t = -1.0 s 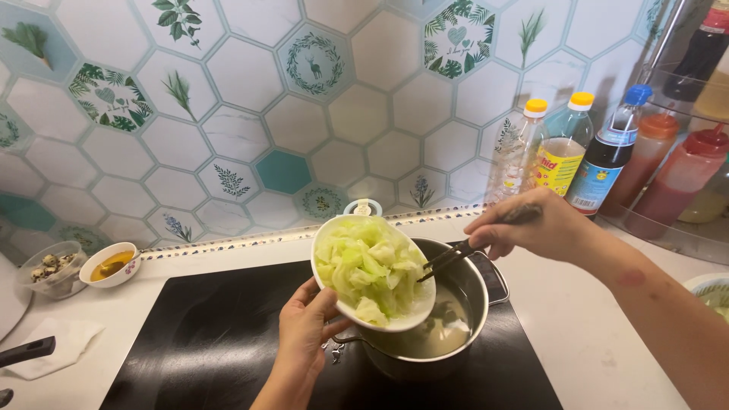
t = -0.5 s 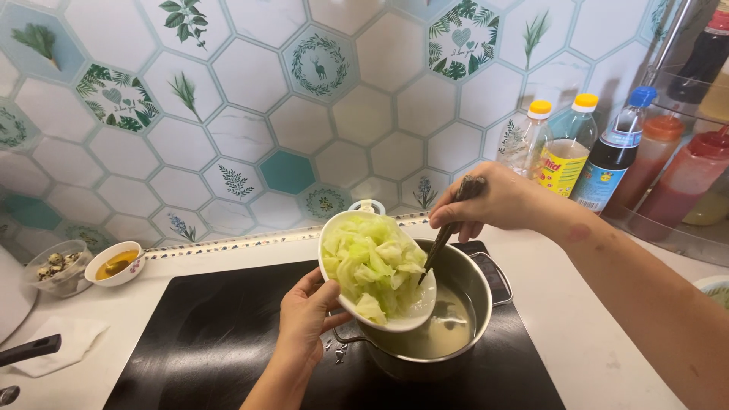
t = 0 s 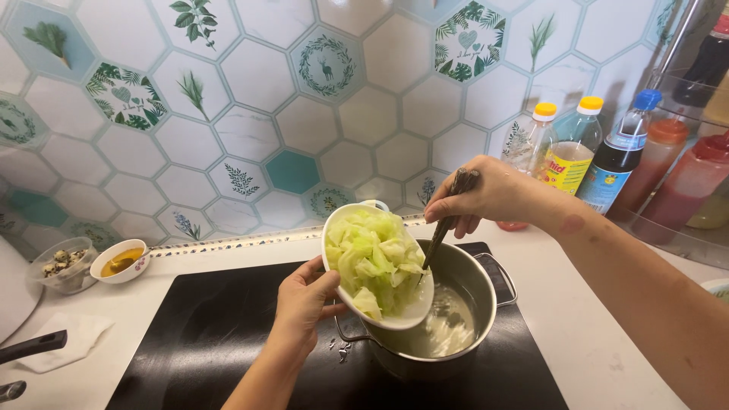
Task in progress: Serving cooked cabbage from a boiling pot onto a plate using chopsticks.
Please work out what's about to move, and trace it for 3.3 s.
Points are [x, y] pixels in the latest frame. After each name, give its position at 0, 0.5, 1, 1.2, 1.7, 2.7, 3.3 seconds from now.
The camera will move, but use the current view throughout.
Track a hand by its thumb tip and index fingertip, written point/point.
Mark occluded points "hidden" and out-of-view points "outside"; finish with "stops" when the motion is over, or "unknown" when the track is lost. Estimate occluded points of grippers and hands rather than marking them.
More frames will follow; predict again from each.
white plate of cooked cabbage: [378, 266] [379, 263] [378, 260] [377, 260] [377, 279] [394, 283] [470, 288]
pair of dark chopsticks: [445, 220] [444, 215] [441, 210] [440, 209] [470, 189] [545, 219] hidden
left hand: [336, 276]/[338, 254] [337, 268]/[339, 248] [336, 263]/[333, 243] [334, 263]/[333, 242] [325, 301]/[334, 295] [336, 318]/[341, 297] [385, 298]/[395, 283]
right hand: [433, 209]/[431, 215] [429, 203]/[431, 210] [426, 201]/[428, 205] [425, 198]/[426, 203] [473, 127]/[477, 161] [587, 194]/[577, 207] [556, 310]/[555, 276]

